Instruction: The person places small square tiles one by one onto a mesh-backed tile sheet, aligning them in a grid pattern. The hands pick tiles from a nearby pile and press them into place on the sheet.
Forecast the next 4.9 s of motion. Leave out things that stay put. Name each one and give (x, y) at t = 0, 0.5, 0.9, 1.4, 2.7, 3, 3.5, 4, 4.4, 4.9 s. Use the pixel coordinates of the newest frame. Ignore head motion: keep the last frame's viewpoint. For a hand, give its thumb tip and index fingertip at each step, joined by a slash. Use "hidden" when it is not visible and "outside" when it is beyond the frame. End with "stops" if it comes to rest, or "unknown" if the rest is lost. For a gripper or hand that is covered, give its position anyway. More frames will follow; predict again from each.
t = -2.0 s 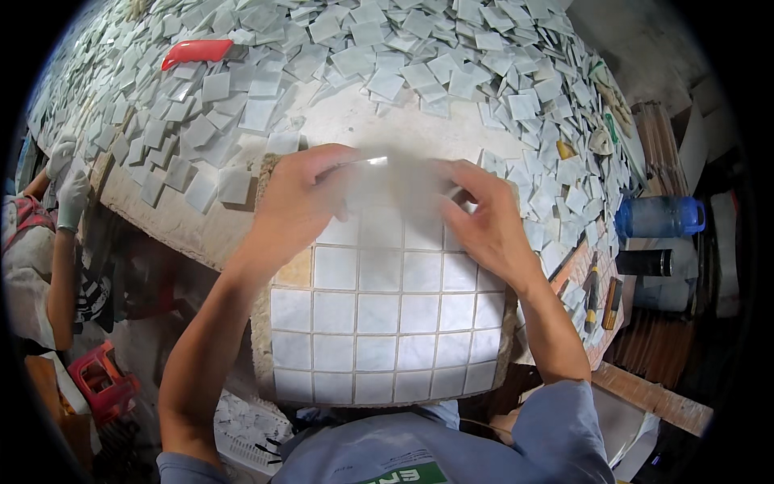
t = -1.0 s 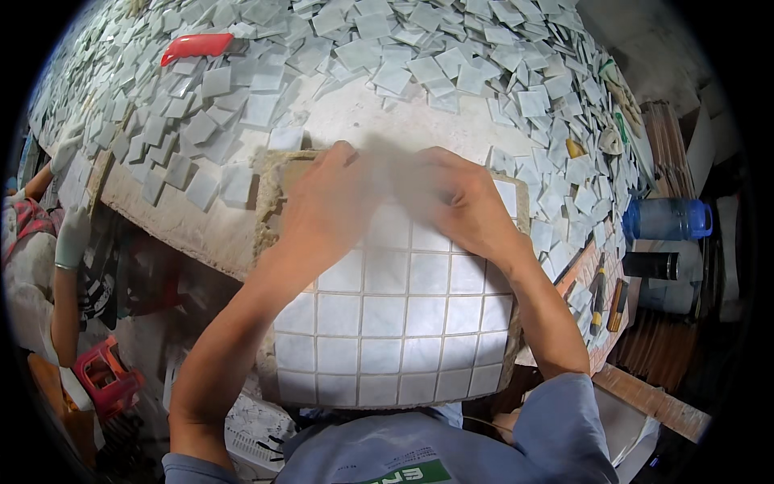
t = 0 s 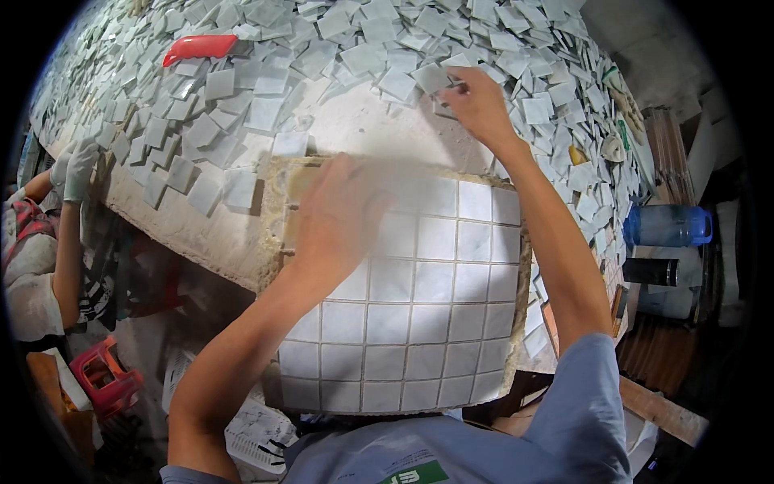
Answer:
small white square tile: hidden hidden (452, 100) (443, 130) (346, 186) stops
small white square tile: hidden hidden hidden hidden hidden (392, 86) (421, 85) (414, 85) (321, 157) (258, 276)
small white square tile: hidden hidden hidden hidden hidden (460, 95) (474, 107) (483, 123) (457, 179) (374, 256)
left hand: (385, 201)/(385, 171) (386, 199)/(384, 170) (383, 198)/(383, 171) (374, 187)/(378, 165) (317, 199)/(327, 167) (320, 187)/(322, 157) (409, 101)/(410, 78) (401, 98)/(395, 71) (311, 187)/(303, 152) (266, 309)/(243, 267)
right hand: (443, 91)/(451, 77) (435, 97)/(465, 103) (454, 111)/(472, 100) (462, 133)/(465, 130) (340, 204)/(349, 191) (457, 115)/(456, 101) (471, 123)/(482, 101) (487, 147)/(492, 110) (453, 212)/(464, 162) (389, 262)/(379, 237)

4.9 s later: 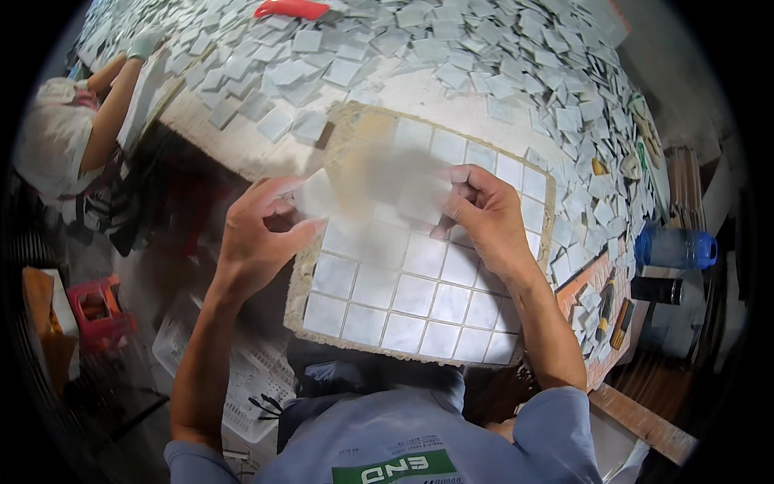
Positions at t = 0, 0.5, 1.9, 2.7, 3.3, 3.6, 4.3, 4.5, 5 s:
small white square tile: (316, 195) (340, 195) (356, 195) stops
small white square tile: (426, 194) (423, 201) (436, 201) (472, 214) (435, 229) (432, 228) (443, 252) (426, 259) (437, 272)
left hand: (315, 226)/(304, 184) (333, 215)/(333, 173) (343, 218)/(352, 189) (338, 211)/(366, 176) (349, 215)/(382, 177) (348, 213)/(369, 174) (388, 233)/(393, 198) (412, 271)/(417, 237) (418, 286)/(429, 238)
right hand: (438, 198)/(432, 180) (445, 194)/(434, 187) (463, 194)/(447, 189) (466, 236)/(449, 215) (458, 215)/(444, 219) (454, 225)/(440, 221) (462, 278)/(469, 259) (450, 285)/(455, 266) (458, 303)/(475, 263)

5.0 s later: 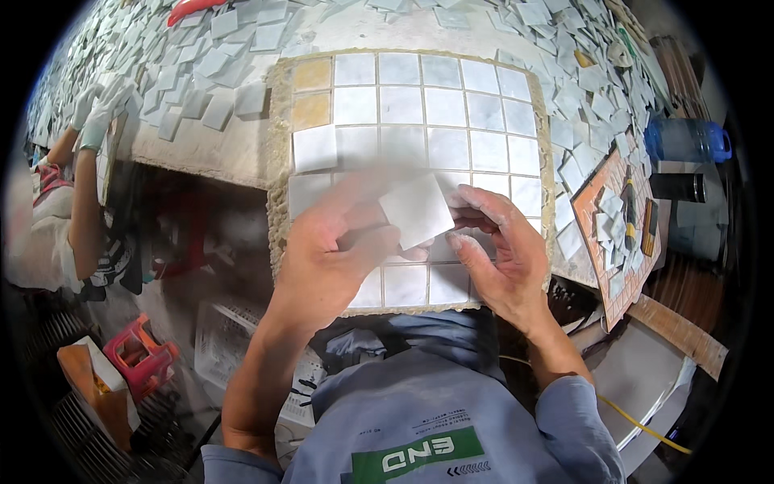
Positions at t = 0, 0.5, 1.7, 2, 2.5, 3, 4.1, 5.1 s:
small white square tile: (314, 149) (314, 149) (301, 157) (305, 149) (308, 156) stops
small white square tile: hidden hidden hidden hidden hidden outside (321, 121) (323, 119)
small white square tile: hidden hidden hidden hidden (447, 0) (446, 3) (421, 44) (371, 71)
left hand: (398, 233)/(399, 175) (222, 367)/(222, 352) (296, 175)/(284, 133) (288, 173)/(280, 135) (307, 33)/(299, 3) outside (304, 143)/(313, 108) (308, 137)/(307, 97)
right hand: (456, 240)/(461, 188) (451, 233)/(444, 200) (325, 177)/(325, 135) (314, 178)/(307, 154) (451, 10)/(465, 1) (454, 7)/(462, 6) (436, 42)/(441, 38) (390, 59)/(389, 63)

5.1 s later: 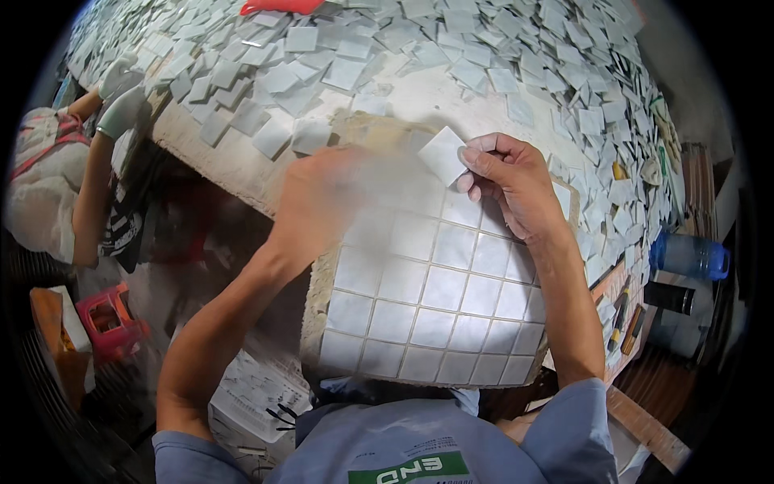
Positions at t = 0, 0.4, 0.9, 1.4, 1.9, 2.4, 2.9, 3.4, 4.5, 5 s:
grid tray filled with white tiles: (438, 254) (438, 254) (438, 254) (438, 254) (438, 254) (438, 254) (449, 251) (453, 250) (441, 251) (441, 251)
small white square tile: (445, 155) (426, 150) (397, 139) (387, 138) (377, 136) (392, 141) stops
left hand: (368, 201)/(378, 161) (376, 202)/(385, 164) (355, 166)/(356, 136) (370, 151)/(362, 122) (371, 142)/(364, 116) (311, 220)/(292, 193) (343, 284)/(336, 260) (349, 285)/(346, 255) (292, 239)/(289, 244) (265, 266)/(265, 268)
right hand: (468, 152)/(464, 152) (448, 144)/(444, 146) (410, 127)/(410, 122) (396, 154)/(400, 148) (392, 150)/(391, 140) (537, 236)/(537, 203) (558, 286)/(567, 256) (563, 278)/(568, 249) (570, 299)/(577, 270) (565, 292)/(572, 264)

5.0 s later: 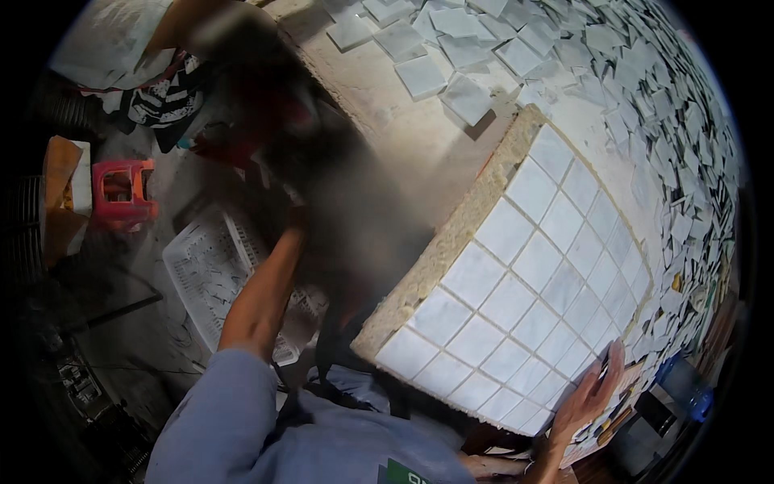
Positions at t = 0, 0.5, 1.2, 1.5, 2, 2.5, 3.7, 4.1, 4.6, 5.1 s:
empty orange grid tray: hidden (234, 229) (387, 105) (483, 311) (505, 306) (528, 283) (519, 277) (516, 278) (517, 284) (522, 292)
left hand: (311, 203)/(308, 205) (186, 289)/(182, 274) (115, 380)/(108, 312) (330, 372)/(348, 332) (410, 338)/(424, 307) (444, 225)/(441, 199) (432, 263)/(427, 220) (424, 251)/(427, 214) (401, 211)/(405, 155) (663, 197)/(675, 142)
right hand: (600, 368)/(616, 345) (598, 353)/(615, 333) (595, 409)/(609, 370) (556, 433)/(562, 409) (591, 397)/(582, 384) (569, 404)/(563, 404) (609, 336)/(626, 322) (607, 334)/(621, 318) (610, 340)/(626, 322) (689, 230)/(686, 244)

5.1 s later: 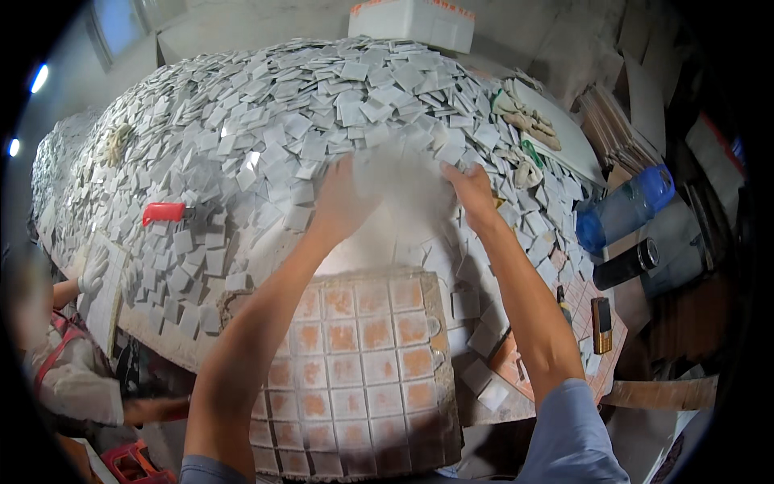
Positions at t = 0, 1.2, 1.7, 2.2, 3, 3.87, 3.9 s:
bunch of white square tiles: (405, 103) (411, 98) (414, 117) (394, 162) (323, 393) stops
left hand: (378, 198)/(347, 153) (383, 107)/(397, 78) (402, 137)/(398, 102) (401, 199)/(397, 176) (281, 422)/(266, 368) (279, 405)/(273, 372) (280, 404)/(273, 371)
right hand: (444, 166)/(472, 165) (440, 113)/(415, 70) (438, 114)/(413, 82) (428, 166)/(402, 137) (406, 399)/(381, 389) (363, 431)/(336, 400) (364, 432)/(335, 404)

